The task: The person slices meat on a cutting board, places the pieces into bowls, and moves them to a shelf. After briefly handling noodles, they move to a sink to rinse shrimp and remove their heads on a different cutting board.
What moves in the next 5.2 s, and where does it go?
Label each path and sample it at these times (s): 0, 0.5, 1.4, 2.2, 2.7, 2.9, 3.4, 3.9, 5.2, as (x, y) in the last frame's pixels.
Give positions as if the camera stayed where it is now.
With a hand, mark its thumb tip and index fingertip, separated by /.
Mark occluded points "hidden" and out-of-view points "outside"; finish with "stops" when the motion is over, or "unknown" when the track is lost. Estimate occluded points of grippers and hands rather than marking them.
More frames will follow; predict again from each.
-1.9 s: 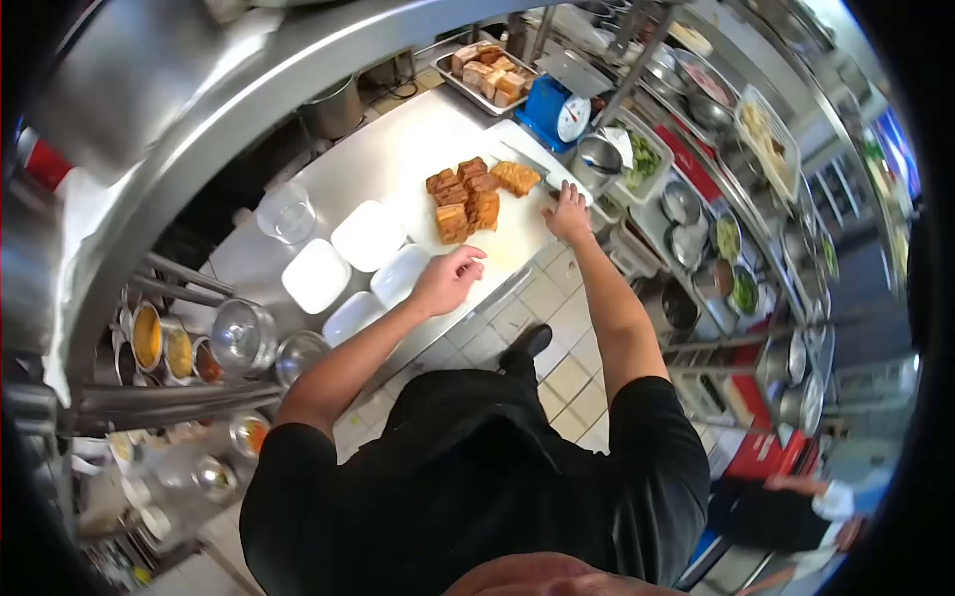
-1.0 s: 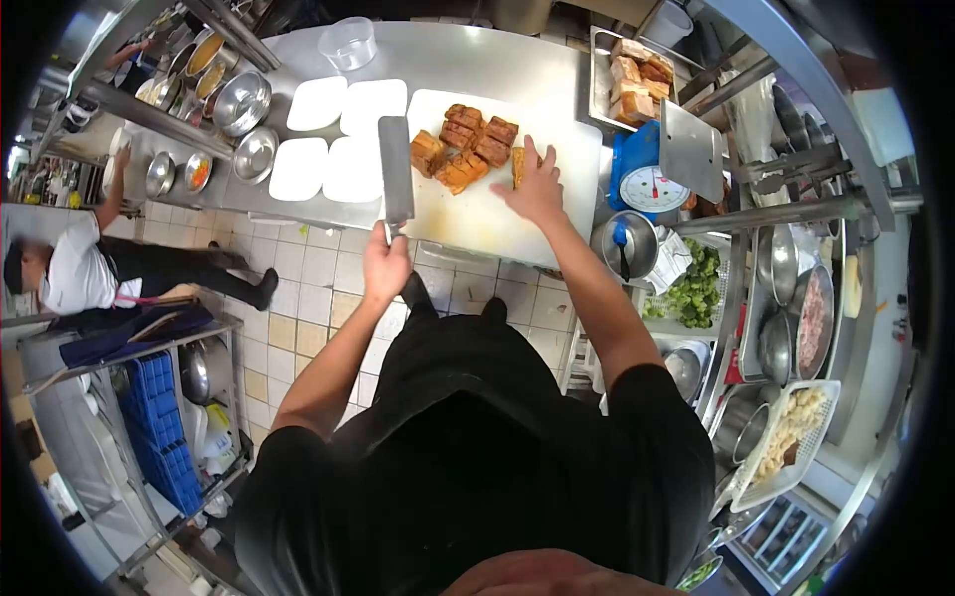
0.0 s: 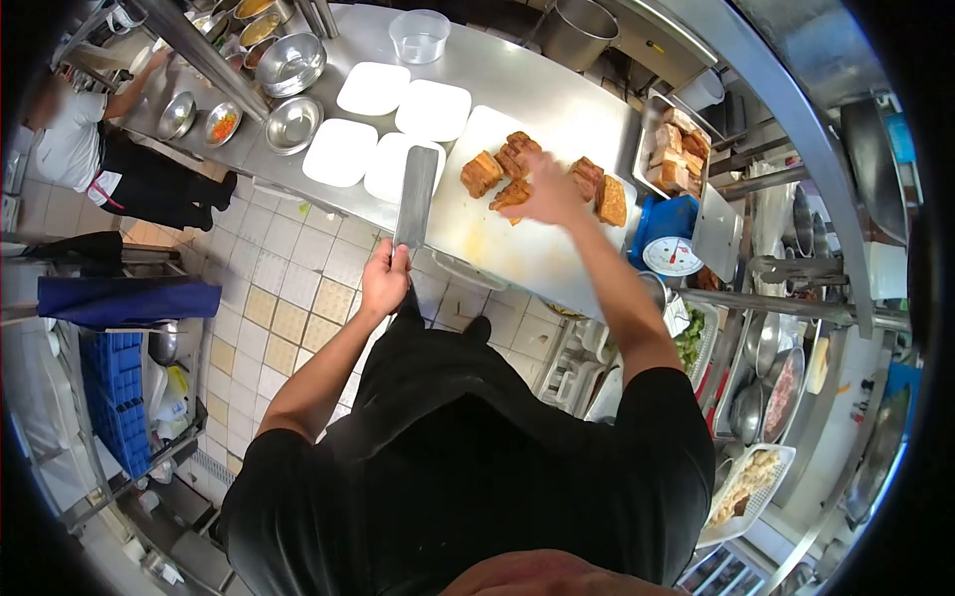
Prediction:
steel cleaver: (415, 203) (429, 187) (452, 217) (506, 252) (527, 223) (522, 230) (507, 239) (454, 265) (434, 222)
scored roast pork belly block: (512, 197) (583, 246) stops
roast pork belly with white fat: (482, 173) (482, 173) (503, 233) (497, 233) (500, 235) (500, 236) (498, 236) (497, 231) (494, 227)
left hand: (403, 246)/(403, 261) (417, 231)/(415, 244) (429, 261)/(426, 246) (473, 290)/(473, 277) (489, 258)/(492, 241) (483, 266)/(485, 250) (475, 273)/(476, 262) (424, 300)/(417, 288) (416, 263)/(409, 254)
right hand: (513, 212)/(524, 158) (570, 255)/(601, 235) (515, 268)/(533, 236) (514, 260)/(538, 242) (503, 254)/(523, 234) (504, 255)/(523, 235) (504, 258)/(522, 237) (503, 250)/(523, 225) (498, 257)/(528, 232)

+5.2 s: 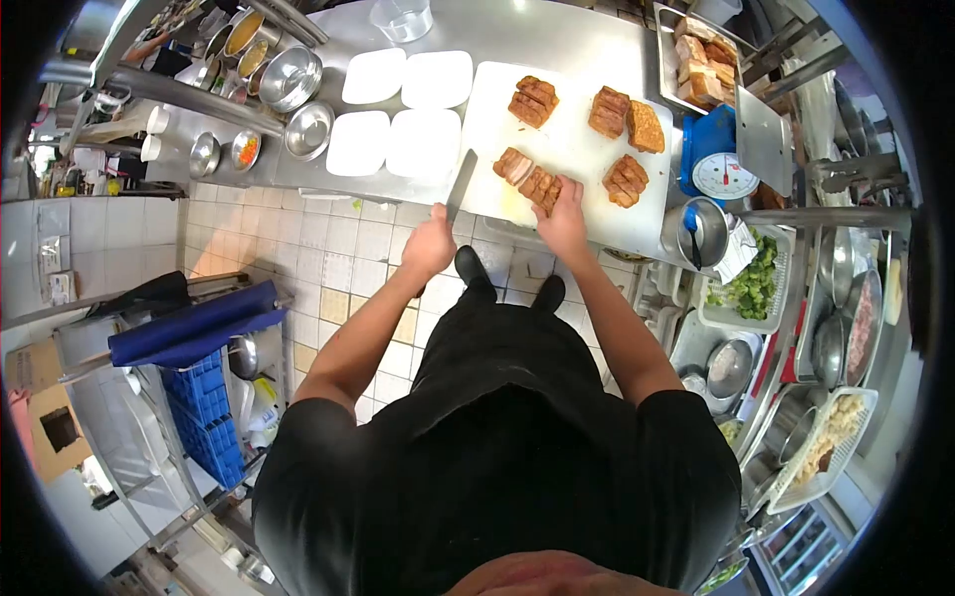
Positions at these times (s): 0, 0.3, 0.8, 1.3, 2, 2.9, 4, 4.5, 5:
steel cleaver: (460, 186) (458, 153) (539, 151) (560, 188) (565, 190) (550, 183) (512, 151) (504, 162) (517, 197)
roast pork belly with white fat: (528, 179) (505, 145) (555, 168) (560, 192) (559, 187) (557, 192) (538, 172) (530, 191) (519, 194)
left hand: (451, 231)/(442, 223) (447, 194)/(440, 186) (513, 198)/(506, 188) (529, 231)/(527, 218) (541, 238)/(538, 220) (516, 223)/(516, 210) (496, 191)/(485, 184) (481, 201)/(475, 193) (491, 244)/(488, 231)
right hand: (536, 208)/(560, 176) (511, 171)/(533, 140) (538, 183)/(572, 159) (562, 212)/(570, 193) (565, 212)/(572, 194) (550, 198)/(559, 184) (532, 187)/(542, 151) (522, 208)/(539, 186) (529, 213)/(534, 194)

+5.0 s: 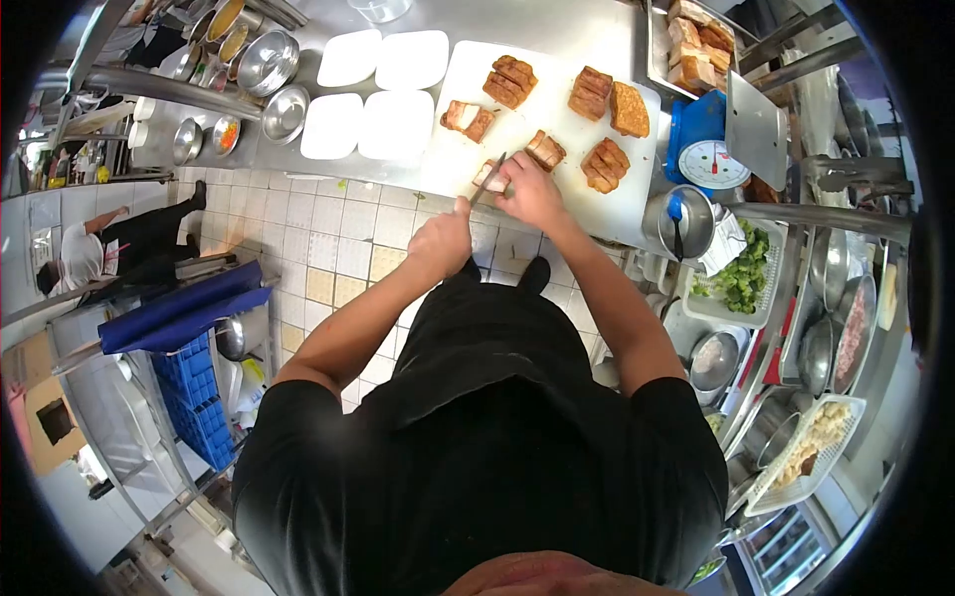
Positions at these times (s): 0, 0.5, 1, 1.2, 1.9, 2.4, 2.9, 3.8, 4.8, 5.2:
steel cleaver: (486, 180) (494, 181) (484, 158) (478, 171) (438, 203) (445, 187) (427, 198) (422, 208) (460, 199) (463, 193)
roast pork belly with white fat: (491, 177) (490, 175) (485, 186) (489, 178) (486, 177) (477, 179) (476, 185) (471, 190) (481, 177) (484, 176)
left hand: (458, 229)/(456, 216) (469, 225)/(469, 210) (458, 203)/(454, 190) (453, 214)/(448, 202) (443, 228)/(436, 225) (442, 216)/(437, 215) (428, 226)/(421, 230) (426, 241)/(414, 244) (460, 238)/(450, 233) (469, 237)/(456, 229)
right hand: (500, 197)/(506, 177) (508, 180)/(510, 177) (494, 190)/(499, 167) (491, 188)/(496, 165) (514, 185)/(479, 159) (484, 175)/(477, 160) (464, 166)/(462, 160) (464, 180)/(448, 164) (494, 192)/(480, 158) (493, 196)/(483, 161)

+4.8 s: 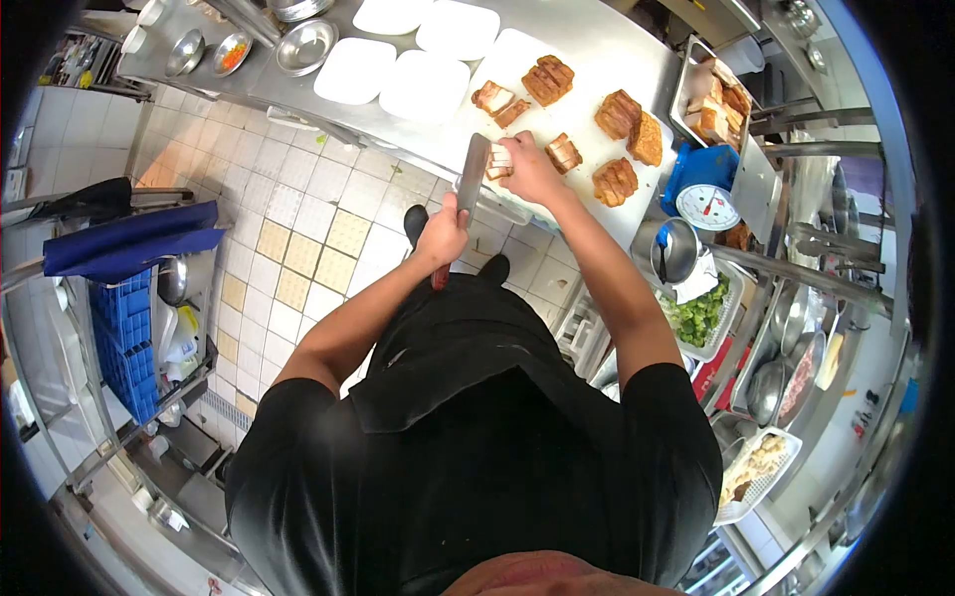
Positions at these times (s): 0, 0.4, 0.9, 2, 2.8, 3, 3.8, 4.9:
steel cleaver: (472, 177) (478, 172) (470, 178) (451, 161) (503, 134) (489, 151) (519, 136) (423, 109)
roast pork belly with white fat: (500, 161) (503, 161) (552, 146) hidden (503, 151) (502, 147) (504, 146) (501, 157)
left hand: (464, 215)/(452, 208) (473, 216)/(461, 206) (462, 220)/(451, 211) (433, 196)/(425, 185) (455, 175)/(459, 161) (444, 191)/(448, 174) (479, 164)/(483, 148) (410, 151)/(397, 146)
right hand: (509, 179)/(503, 142) (506, 183)/(505, 146) (557, 163)/(545, 133) (502, 113)/(538, 105) (499, 173)/(510, 149) (498, 173)/(508, 150) (499, 177)/(514, 156) (472, 129)/(462, 125)

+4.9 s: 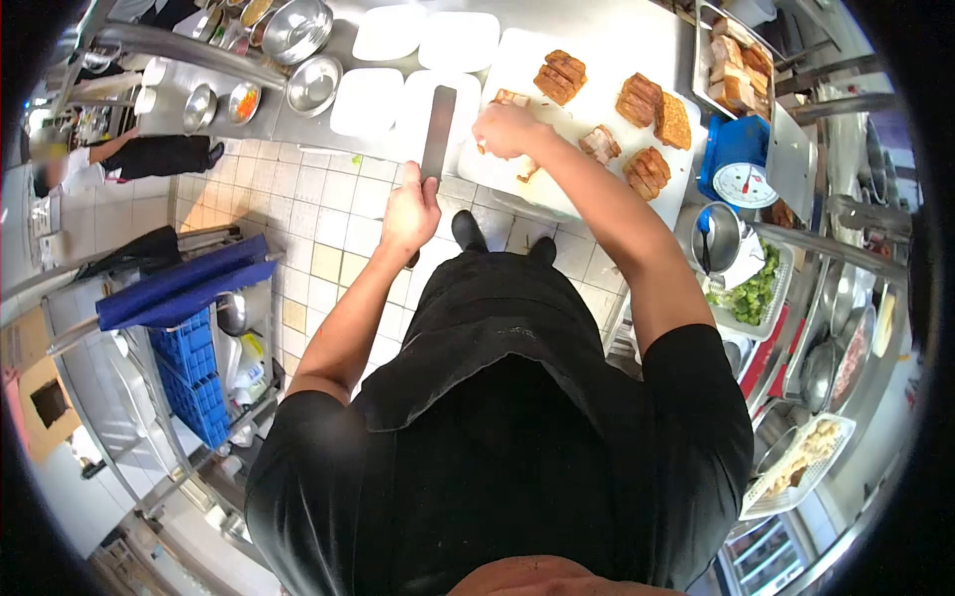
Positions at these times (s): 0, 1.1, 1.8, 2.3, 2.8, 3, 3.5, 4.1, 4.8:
steel cleaver: (437, 136) (471, 163) (487, 163) (509, 157) (518, 143) (491, 126) (492, 153) (476, 198) (425, 193)
roast pork belly with white fat: (525, 168) (516, 157) (524, 157) (529, 165) (530, 168) (528, 167) (524, 165) (521, 164) (542, 178)
left hand: (432, 180)/(419, 177) (456, 202)/(446, 194) (466, 199)/(459, 190) (485, 203)/(475, 188) (492, 182)/(488, 170) (477, 171)/(464, 162) (472, 194)/(467, 183) (439, 239)/(440, 226) (411, 237)/(402, 230)
right hand: (493, 143)/(482, 139) (532, 192)/(526, 130) (513, 174)/(535, 135) (521, 173)/(526, 154) (519, 173)/(525, 152) (502, 181)/(505, 151) (519, 116)/(511, 106) (505, 145)/(498, 149) (560, 176)/(542, 166)

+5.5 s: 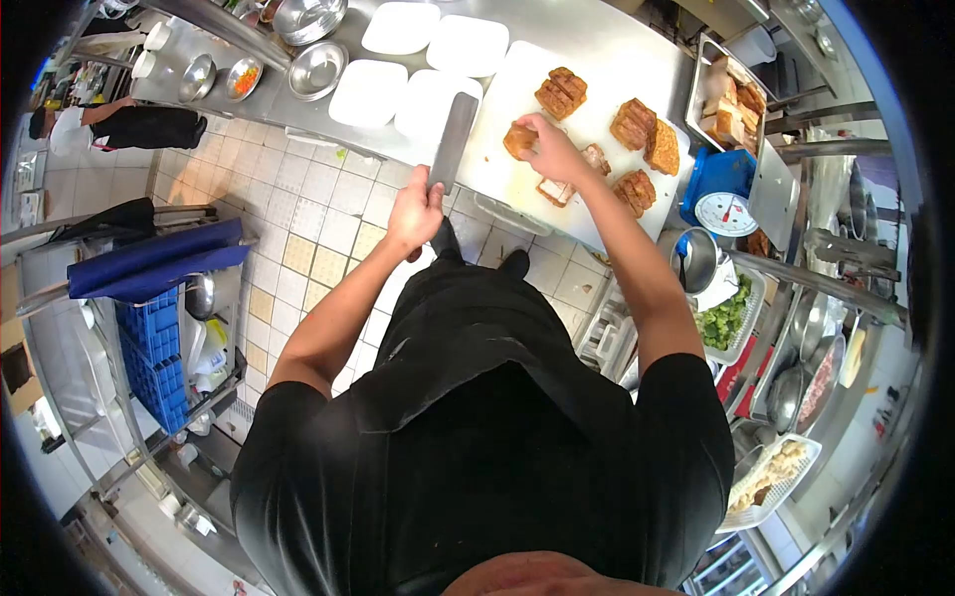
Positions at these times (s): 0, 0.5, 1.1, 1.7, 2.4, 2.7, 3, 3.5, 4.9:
steel cleaver: (452, 143) (480, 141) (523, 138) (516, 137) (495, 130) (466, 138) (503, 139) (525, 135) (517, 135)
roast pork belly with white fat: (557, 189) (557, 189) (557, 189) (557, 189) (557, 189) (557, 189) (557, 189) (599, 208) (581, 153)
small crispy pork belly chunk: (521, 142) (509, 162) (515, 163) (515, 164) (509, 161) (501, 161) (534, 169) (562, 184) (583, 153)
left hand: (440, 187)/(431, 180) (455, 187)/(452, 173) (490, 180)/(490, 164) (483, 184)/(482, 168) (472, 179)/(464, 158) (459, 173)/(448, 161) (473, 190)/(471, 169) (505, 190)/(518, 157) (559, 166)/(575, 137)
right hand: (518, 150)/(520, 121) (510, 179)/(521, 151) (516, 180)/(523, 160) (517, 173)/(527, 158) (521, 156)/(522, 146) (514, 164)/(498, 154) (554, 177)/(532, 161) (576, 213)/(585, 179) (570, 172)/(603, 152)

